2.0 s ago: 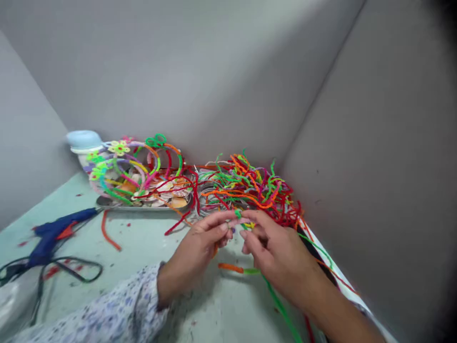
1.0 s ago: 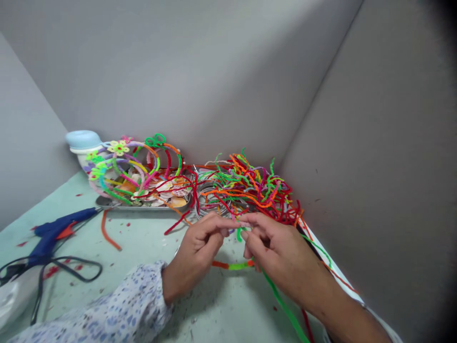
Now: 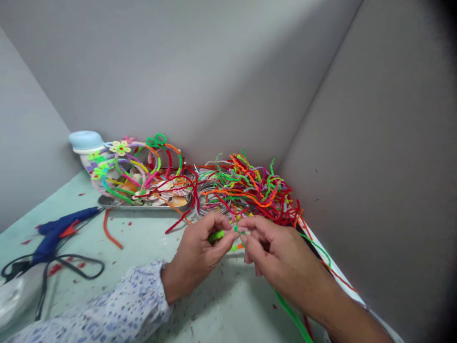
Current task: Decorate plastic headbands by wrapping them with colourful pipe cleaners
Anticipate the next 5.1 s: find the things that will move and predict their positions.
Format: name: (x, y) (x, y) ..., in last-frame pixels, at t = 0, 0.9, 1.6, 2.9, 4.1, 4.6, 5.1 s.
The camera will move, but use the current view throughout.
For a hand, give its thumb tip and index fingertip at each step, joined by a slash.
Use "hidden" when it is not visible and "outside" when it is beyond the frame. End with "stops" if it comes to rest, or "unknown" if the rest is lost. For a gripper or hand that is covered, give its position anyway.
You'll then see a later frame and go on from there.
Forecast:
multicoloured wrapped headband: (236, 247) (234, 243) (235, 266) (234, 263) (214, 240) (218, 232) (216, 232)
long green pipe cleaner: (286, 306) (287, 308) (283, 309) (270, 306) (274, 316) (270, 306) (269, 304)
left hand: (234, 233)/(229, 233) (234, 235)/(233, 230) (232, 225)/(234, 226) (232, 226)/(237, 223) (233, 237)/(227, 229) (234, 230)/(236, 236) (236, 228)/(239, 234)
right hand: (246, 237)/(234, 229) (244, 236)/(230, 223) (245, 234)/(230, 220) (243, 230)/(233, 216) (243, 237)/(232, 233) (244, 231)/(237, 225) (242, 231)/(236, 225)

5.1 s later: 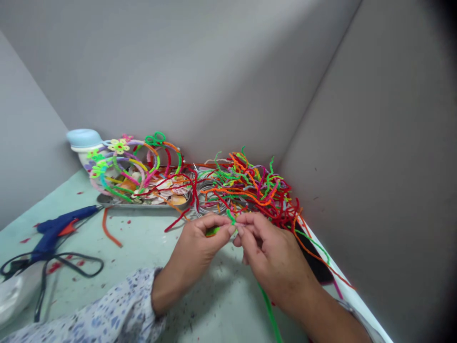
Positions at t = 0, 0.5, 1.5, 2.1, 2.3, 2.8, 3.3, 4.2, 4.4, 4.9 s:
multicoloured wrapped headband: (215, 231) (216, 231) (237, 278) (236, 271) (236, 272) (232, 261) (230, 258) (233, 265) (236, 267) (242, 270)
long green pipe cleaner: (267, 302) (267, 297) (281, 308) (258, 286) (257, 284) (270, 299) (239, 236) (231, 222) (230, 221) (246, 246)
left hand: (235, 226)/(237, 233) (237, 228)/(238, 228) (232, 222)/(233, 224) (234, 225)/(237, 226) (234, 225)/(235, 227) (232, 226)/(232, 230) (232, 225)/(230, 228) (234, 226)/(231, 228) (232, 223)/(228, 225) (230, 218)/(227, 221)
right hand: (241, 229)/(234, 224) (243, 228)/(238, 224) (242, 232)/(230, 219) (248, 228)/(233, 220) (247, 227)/(237, 220) (242, 224)/(234, 220) (243, 226)/(239, 222) (241, 226)/(232, 223) (242, 228)/(232, 222) (248, 224)/(238, 212)

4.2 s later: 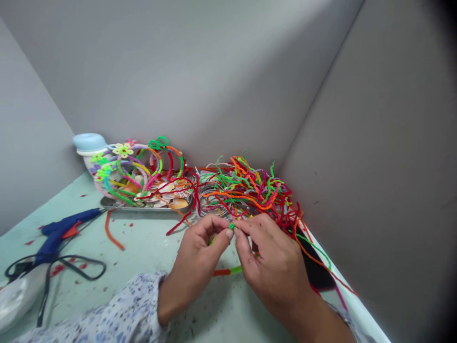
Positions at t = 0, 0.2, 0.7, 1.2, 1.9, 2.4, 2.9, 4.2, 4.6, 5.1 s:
multicoloured wrapped headband: (234, 271) (237, 273) (243, 276) (242, 275) (238, 257) (237, 253) (243, 259) (215, 247) (237, 258) (238, 267)
long green pipe cleaner: (232, 227) (232, 226) (247, 251) (230, 222) (271, 298) (263, 292) (263, 297) (285, 324) stops
left hand: (235, 231)/(233, 233) (233, 228)/(230, 230) (231, 223)/(228, 226) (229, 225)/(229, 227) (242, 238)/(243, 241) (235, 239)/(234, 241) (238, 248)/(240, 252) (239, 242)/(235, 241) (235, 245)/(236, 248) (240, 241)/(235, 244)
right hand: (242, 232)/(233, 228) (243, 233)/(234, 227) (249, 229)/(239, 217) (243, 233)/(236, 226) (242, 231)/(240, 237) (247, 228)/(243, 233) (252, 234)/(248, 243) (247, 243)/(240, 250) (239, 243)/(231, 246) (244, 240)/(234, 239)

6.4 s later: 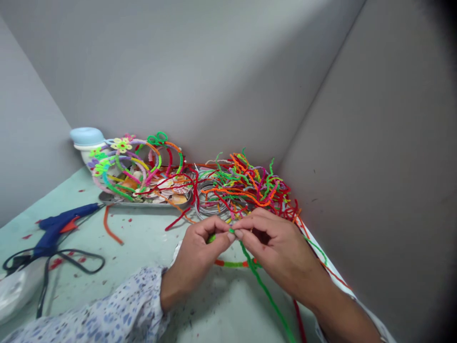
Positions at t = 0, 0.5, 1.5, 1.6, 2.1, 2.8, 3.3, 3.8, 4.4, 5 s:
multicoloured wrapped headband: (239, 264) (267, 269) (273, 275) (274, 275) (271, 267) (241, 269) (244, 253) (250, 258) (247, 270) (245, 267)
left hand: (235, 234)/(234, 239) (244, 244)/(243, 250) (246, 246)/(247, 248) (245, 246)/(247, 248) (244, 243)/(242, 244) (236, 242)/(237, 245) (238, 249)/(240, 252) (240, 241)/(239, 241) (241, 237)/(239, 240) (230, 220)/(231, 221)
right hand: (242, 231)/(229, 231) (246, 237)/(232, 236) (245, 237)/(237, 241) (245, 237)/(238, 241) (241, 231)/(235, 236) (246, 238)/(237, 239) (248, 237)/(243, 246) (251, 228)/(245, 233) (250, 230)/(244, 235) (248, 232)/(242, 237)

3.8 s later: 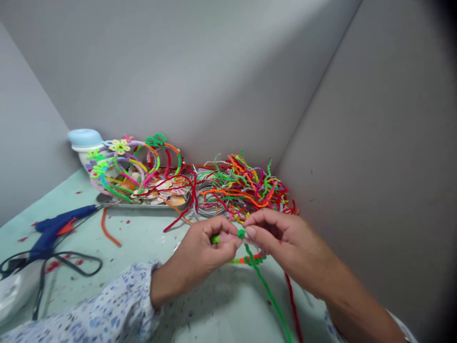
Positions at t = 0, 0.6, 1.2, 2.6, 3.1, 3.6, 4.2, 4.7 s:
multicoloured wrapped headband: (247, 259) (244, 270) (243, 268) (239, 222) (267, 256) (249, 276) (263, 258) (260, 256)
long green pipe cleaner: (266, 287) (264, 287) (258, 280) (236, 279) (236, 280) (244, 281) (236, 283) (238, 282)
left hand: (238, 242)/(237, 242) (239, 238)/(236, 241) (227, 221)/(228, 222) (225, 222)/(226, 223) (231, 227)/(230, 235) (229, 224)/(229, 229) (235, 234)/(235, 236) (234, 233)/(234, 237)
right hand: (249, 229)/(243, 234) (248, 231)/(242, 235) (246, 232)/(239, 238) (231, 240)/(230, 252) (251, 228)/(243, 226) (242, 238)/(233, 234) (239, 241)/(239, 249) (240, 238)/(240, 242)

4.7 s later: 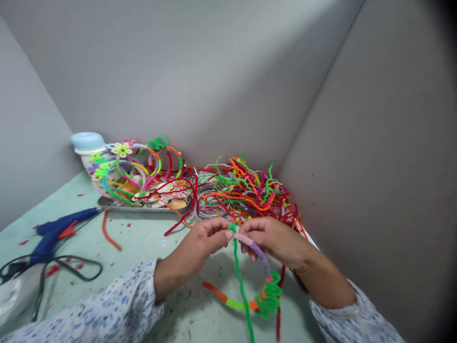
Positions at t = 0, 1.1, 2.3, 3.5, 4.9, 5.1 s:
multicoloured wrapped headband: (263, 258) (259, 255) (260, 262) (246, 292) (255, 253) (253, 252)
long green pipe cleaner: (241, 285) (244, 286) (250, 288) stops
left hand: (236, 235)/(236, 239) (230, 231)/(229, 231) (231, 238)/(230, 242) (231, 232)/(226, 240) (232, 230)/(228, 239) (229, 228)/(227, 237)
right hand: (242, 240)/(242, 244) (236, 228)/(240, 236) (235, 229)/(234, 236) (237, 226)/(235, 234) (235, 233)/(238, 242) (236, 229)/(237, 236)

